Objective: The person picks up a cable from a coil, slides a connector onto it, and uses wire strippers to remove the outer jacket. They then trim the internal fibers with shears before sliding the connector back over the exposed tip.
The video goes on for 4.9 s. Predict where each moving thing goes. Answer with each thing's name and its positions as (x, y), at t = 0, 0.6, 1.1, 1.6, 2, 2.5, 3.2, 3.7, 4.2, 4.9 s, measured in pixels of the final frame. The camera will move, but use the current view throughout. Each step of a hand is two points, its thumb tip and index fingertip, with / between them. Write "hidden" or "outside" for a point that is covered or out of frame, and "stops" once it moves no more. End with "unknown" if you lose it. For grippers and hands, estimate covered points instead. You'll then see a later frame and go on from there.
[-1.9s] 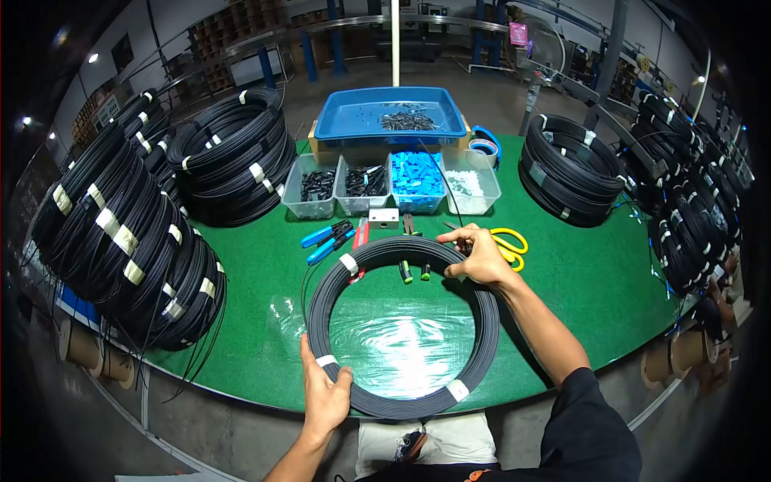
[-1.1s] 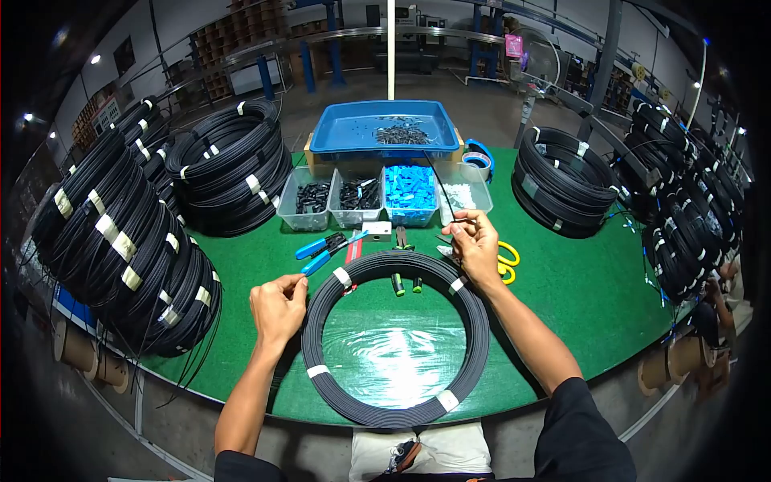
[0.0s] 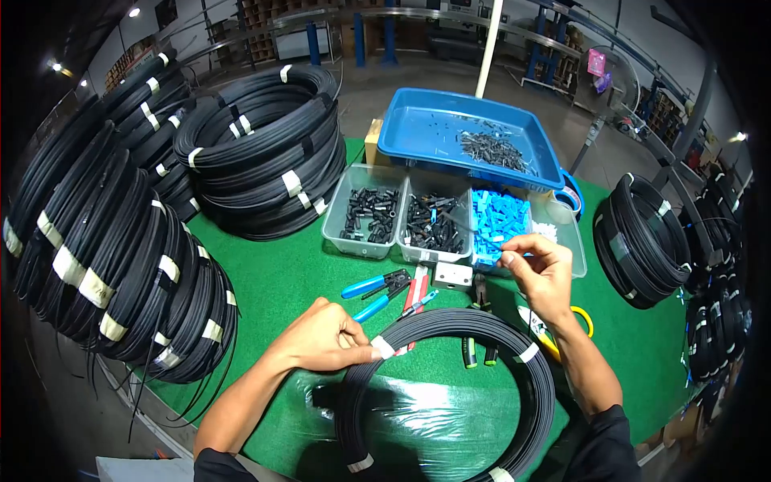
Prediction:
black cable coil with white tape: (446, 400) (453, 414) (457, 413) (455, 414) (453, 408) (443, 378) (445, 381) (449, 382) (456, 421) (472, 438)
small black connector boot: hidden hidden hidden hidden hidden hidden hidden hidden (418, 229) (469, 293)
left hand: (365, 353)/(359, 349) (378, 389)/(370, 345) (366, 412)/(346, 360) (370, 419)/(349, 372) (334, 266)/(340, 249) (364, 213)/(371, 218) (349, 213)/(356, 217) (353, 230)/(360, 220) (426, 238)/(414, 210) (463, 299)/(462, 281)
right hand: (505, 258)/(504, 251) (517, 374)/(521, 326) (513, 345)/(511, 277) (496, 327)/(491, 284) (464, 223)/(463, 209) (454, 226)/(449, 223) (444, 233)/(437, 229) (441, 234)/(432, 230) (544, 269)/(538, 259) (554, 321)/(551, 306)

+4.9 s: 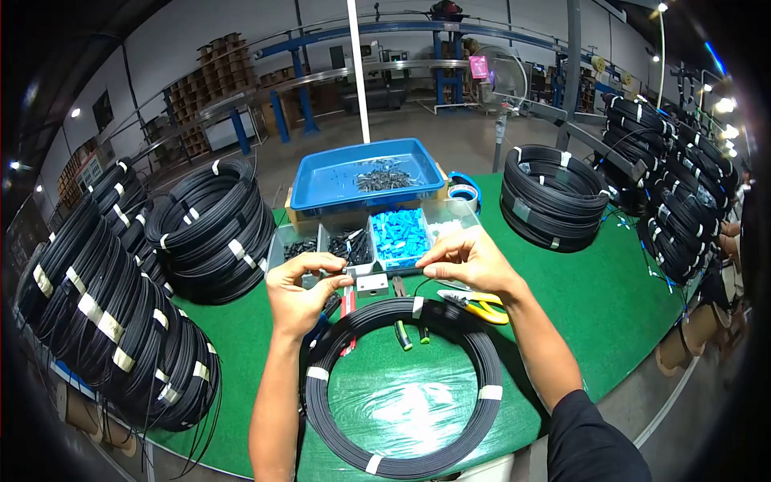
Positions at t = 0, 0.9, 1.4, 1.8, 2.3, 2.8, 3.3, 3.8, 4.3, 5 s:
black cable coil with white tape: (404, 388) (398, 385) (397, 386) (399, 386) (400, 385) (407, 383) (394, 392) (359, 381) (334, 359) (407, 387)
blue-handled wire stripper: (322, 318) (322, 318) (322, 318) (322, 318) (322, 318) (322, 318) (322, 318) (322, 318) (318, 319) (451, 195)
small black connector boot: (347, 271) (358, 277) (351, 280) (356, 279) (372, 281) (382, 280) hidden hidden hidden hidden
left hand: (346, 277)/(337, 264) (362, 286)/(350, 273) (356, 289)/(346, 276) (366, 297)/(350, 256) (368, 289)/(361, 277) (376, 287)/(373, 274) (376, 283)/(381, 282) (404, 357)/(397, 346) (355, 334)/(348, 326) (386, 276)/(391, 276)
right hand: (427, 273)/(419, 263) (416, 275)/(409, 266) (415, 279)/(402, 269) (406, 283)/(399, 272) (389, 295)/(382, 275) (392, 286)/(386, 276) (436, 264)/(431, 254) (325, 308)/(305, 298) (324, 310)/(287, 314) (457, 192)/(452, 186)

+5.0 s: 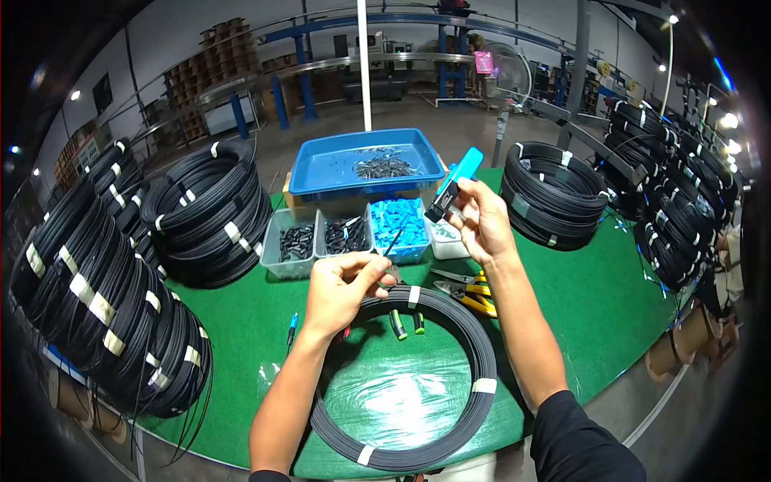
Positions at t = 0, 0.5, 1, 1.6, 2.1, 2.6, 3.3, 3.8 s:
blue-handled wire stripper: (453, 186) (427, 207) (428, 205) (457, 217) (463, 224) (463, 224) (458, 243) (459, 246)
left hand: (385, 263)/(390, 263) (390, 272)/(392, 268) (390, 273)/(390, 271) (404, 294)/(410, 287) (410, 298)/(412, 287) (411, 295)/(412, 286) (424, 314)/(419, 308) (428, 319)/(422, 313)
right hand: (460, 182)/(455, 176) (438, 200)/(430, 201) (436, 203)/(431, 195) (492, 224)/(463, 160) (498, 227)/(468, 162) (493, 235)/(466, 163) (478, 230)/(456, 190) (488, 188)/(454, 207)

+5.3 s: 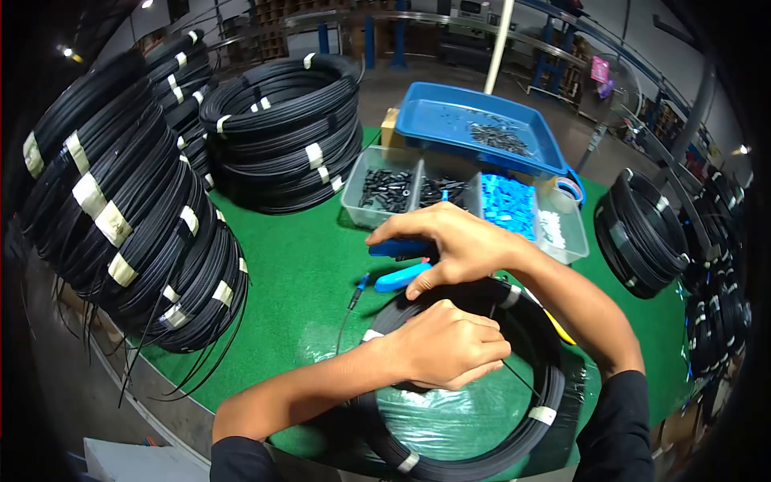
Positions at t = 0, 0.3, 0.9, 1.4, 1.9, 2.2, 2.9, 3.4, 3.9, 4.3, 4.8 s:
black cable coil with white tape: (459, 380) (435, 351) (477, 389) (499, 398) (504, 401) (505, 403) (503, 400) (505, 400) (506, 399) (508, 402) (513, 401)
blue-handled wire stripper: (405, 261) (362, 258) (372, 256) stops
left hand: (495, 365)/(492, 353) (461, 334)/(462, 325) (523, 270)/(520, 272) (518, 281)/(513, 276) (525, 279)/(525, 277) (530, 283)/(529, 279) (528, 278)/(527, 273) (530, 286)/(530, 276) (533, 291)/(532, 278) (543, 307)/(542, 297) (546, 306)/(547, 292)
right hand: (415, 295)/(374, 241) (374, 282)/(345, 243) (577, 199)/(567, 186) (570, 258)/(569, 263) (579, 259)/(586, 249) (586, 261)/(577, 280) (579, 251)/(584, 245) (585, 264)/(577, 280) (584, 288)/(584, 285) (590, 294)/(597, 286) (596, 298)/(605, 289)

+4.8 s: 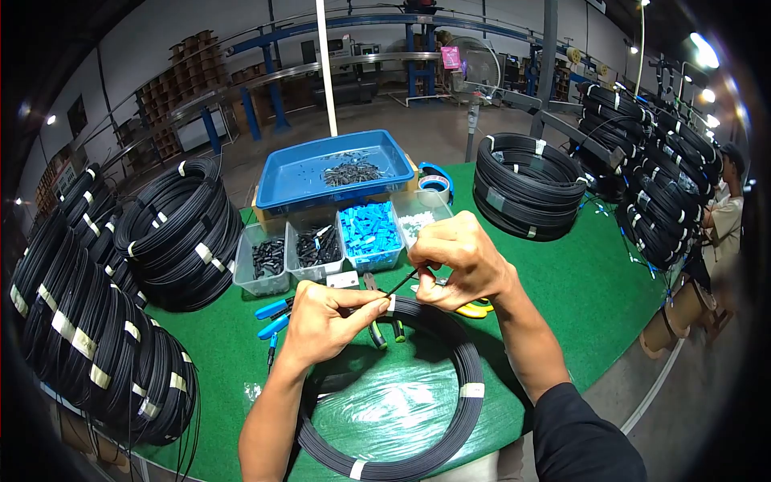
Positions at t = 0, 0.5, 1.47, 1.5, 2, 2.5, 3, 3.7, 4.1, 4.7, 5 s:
black cable coil with white tape: (389, 389) (380, 391) (377, 353) (377, 350) (374, 361) (388, 398) (387, 394) stops
left hand: (384, 302)/(383, 291) (385, 300)/(382, 289) (344, 205)/(349, 210) (344, 201)/(349, 207) (338, 227)/(345, 232) (369, 294)/(376, 290) stops
right hand: (428, 276)/(429, 266) (429, 272)/(429, 263) (368, 156)/(367, 153) (366, 155)/(364, 153) (362, 180)/(361, 172) (371, 260)/(368, 219) (370, 257)/(367, 225) (369, 252)/(376, 229) (376, 247)/(379, 242) (380, 269)/(383, 267) (379, 271)/(381, 272)

